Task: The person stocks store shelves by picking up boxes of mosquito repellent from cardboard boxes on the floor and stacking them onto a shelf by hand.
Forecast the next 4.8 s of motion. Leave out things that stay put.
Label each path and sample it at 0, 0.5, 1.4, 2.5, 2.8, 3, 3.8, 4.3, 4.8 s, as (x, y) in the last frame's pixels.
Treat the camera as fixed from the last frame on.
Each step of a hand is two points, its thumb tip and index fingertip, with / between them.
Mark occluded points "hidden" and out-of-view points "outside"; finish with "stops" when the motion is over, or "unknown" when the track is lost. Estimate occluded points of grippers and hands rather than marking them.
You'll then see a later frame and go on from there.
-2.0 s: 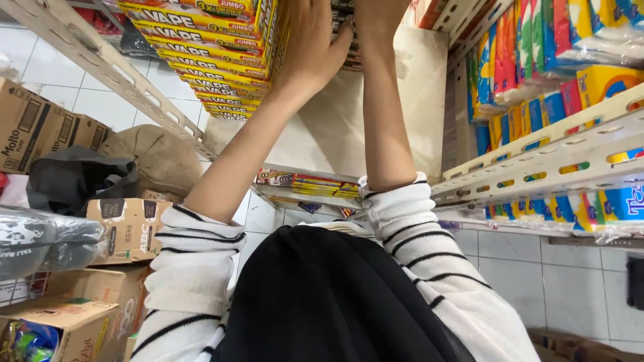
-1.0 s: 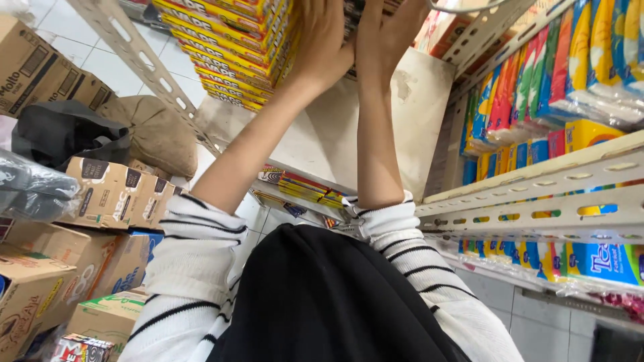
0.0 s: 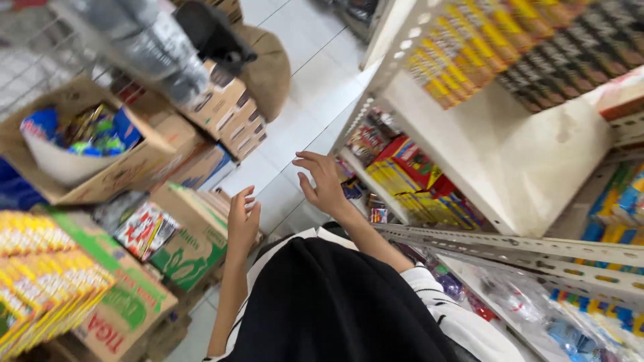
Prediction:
silver VAPE mosquito coil box: (144, 229) (144, 229) (191, 191) (170, 167) (150, 167) (137, 157) (156, 128) (174, 96) (306, 67)
left hand: (258, 203)/(252, 187) (164, 252)/(150, 240) (157, 216)/(150, 214) (143, 194)/(132, 204) (113, 205)/(104, 209) (111, 195)/(99, 197) (133, 172)/(111, 166) (126, 148)/(110, 132) (227, 98)/(227, 64)
right hand: (301, 175)/(297, 163) (199, 218)/(187, 211) (181, 199)/(172, 191) (145, 158)/(151, 161) (114, 162)/(113, 157) (78, 171)/(48, 152) (118, 143)/(82, 121) (149, 75)/(130, 46) (282, 99)/(309, 66)

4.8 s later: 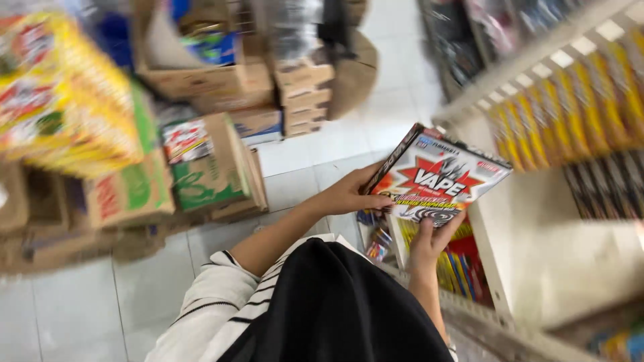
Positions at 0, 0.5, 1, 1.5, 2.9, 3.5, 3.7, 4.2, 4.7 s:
silver VAPE mosquito coil box: (440, 179) outside outside outside hidden hidden hidden hidden hidden
silver VAPE mosquito coil box: (187, 140) (187, 140) (187, 140) (187, 140) (187, 140) (108, 150) (100, 154) (128, 167) (104, 149)
left hand: (387, 202)/(396, 165) outside unknown
right hand: (426, 218)/(463, 200) (642, 194)/outside outside outside (216, 175)/(207, 170) (148, 160)/(149, 157) (135, 162)/(137, 161) (151, 158)/(157, 160) (130, 131)/(125, 124)

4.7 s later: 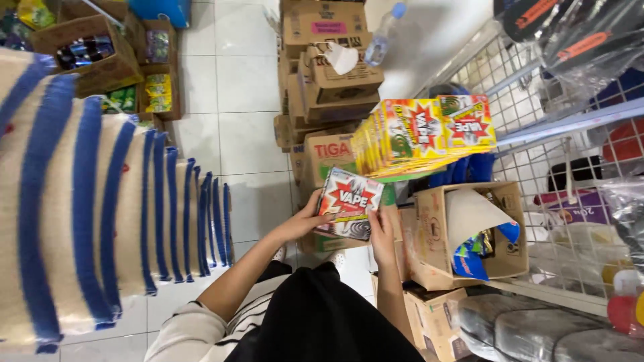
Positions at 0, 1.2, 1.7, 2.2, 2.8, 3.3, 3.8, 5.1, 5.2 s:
silver VAPE mosquito coil box: (349, 202) outside outside outside outside outside hidden hidden hidden
left hand: (331, 217)/(327, 189) outside/(393, 345) outside outside outside unknown
right hand: (369, 211)/(376, 198) outside outside outside outside outside outside (289, 294)/(299, 282) (298, 273)/(309, 260)

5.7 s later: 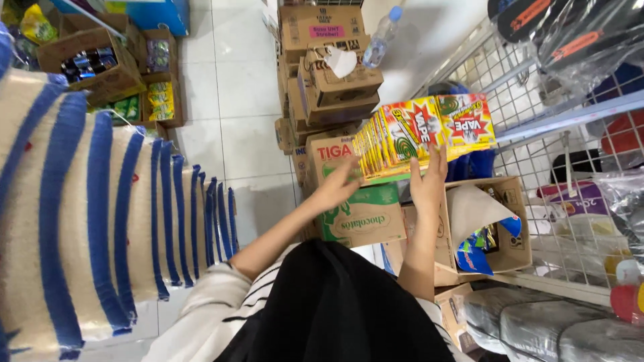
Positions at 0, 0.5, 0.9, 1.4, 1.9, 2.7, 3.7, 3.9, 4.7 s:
yellow VAPE mosquito coil box: (415, 128) (407, 116) (390, 142) (378, 182) (373, 187) (380, 192) (413, 231) (419, 213) (440, 347)
left hand: (360, 182)/(359, 157) (372, 137)/(369, 128) (358, 154)/(355, 135) (347, 164)/(350, 159) (350, 183)/(356, 173) (358, 185)/(367, 179) (384, 226)/(392, 217) (388, 207)/(396, 204) (419, 322)/(437, 314)
right hand: (413, 159)/(431, 145) (404, 152)/(427, 142) (408, 168)/(416, 160) (413, 196)/(413, 186) (400, 185)/(408, 173) (385, 211)/(411, 192) (388, 225)/(413, 204) (436, 224)/(470, 213) outside

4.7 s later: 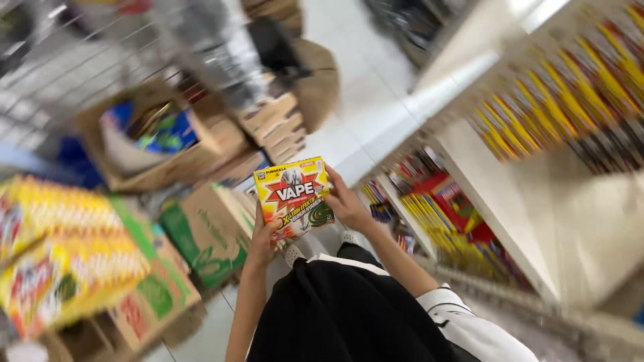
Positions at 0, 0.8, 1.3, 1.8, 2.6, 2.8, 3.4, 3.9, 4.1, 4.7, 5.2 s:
yellow VAPE mosquito coil box: (295, 197) outside outside outside hidden hidden hidden hidden hidden hidden hidden
yellow VAPE mosquito coil box: (127, 282) (127, 282) (127, 282) (127, 282) (127, 282) (127, 282) (116, 222) (124, 206) (149, 202) (247, 165) (262, 200)
left hand: (279, 220)/(272, 195) (594, 196)/(618, 165) (595, 197)/(610, 183) (595, 198)/(604, 173) (371, 264)/(368, 249) (324, 276)/(317, 262) (140, 224)/(99, 231) (147, 227)/(122, 233) (166, 229)/(155, 227) (258, 197)/(243, 182) (265, 231)/(246, 215)
right hand: (326, 197)/(329, 165) (626, 221)/outside (620, 198)/outside (625, 200)/(632, 188) (407, 252)/(400, 246) (359, 254)/(349, 250) (213, 208)/(206, 194) (174, 176)/(178, 171) (202, 174)/(197, 172) (245, 240)/(212, 217) (263, 242)/(244, 210)

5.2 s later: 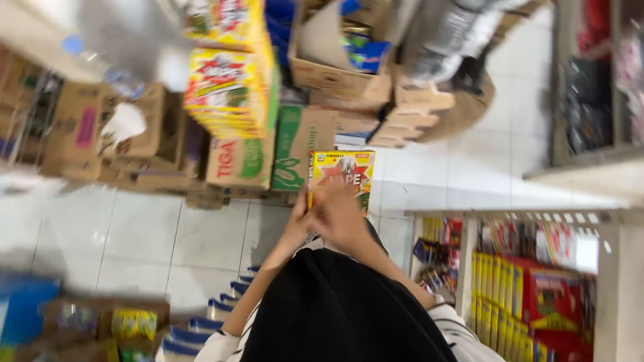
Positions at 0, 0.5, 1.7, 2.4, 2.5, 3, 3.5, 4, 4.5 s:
yellow VAPE mosquito coil box: (342, 181) (445, 211) outside outside outside hidden hidden hidden hidden
yellow VAPE mosquito coil box: (219, 79) (219, 79) (219, 79) (219, 79) (219, 79) (219, 79) (215, 119) (219, 135) (343, 185)
left hand: (318, 204)/(312, 180) (394, 210)/(402, 192) outside (536, 312)/(567, 298) (490, 280)/(509, 265) (264, 181)/(259, 159) (201, 151)/(188, 139) (216, 169)/(209, 142) (318, 198)/(328, 174)
right hand: (314, 212)/(319, 177) (447, 241)/(487, 222) outside outside (624, 338)/outside (334, 200)/(338, 184) (250, 157)/(257, 143) (249, 164)/(257, 149) (363, 184)/(389, 166)

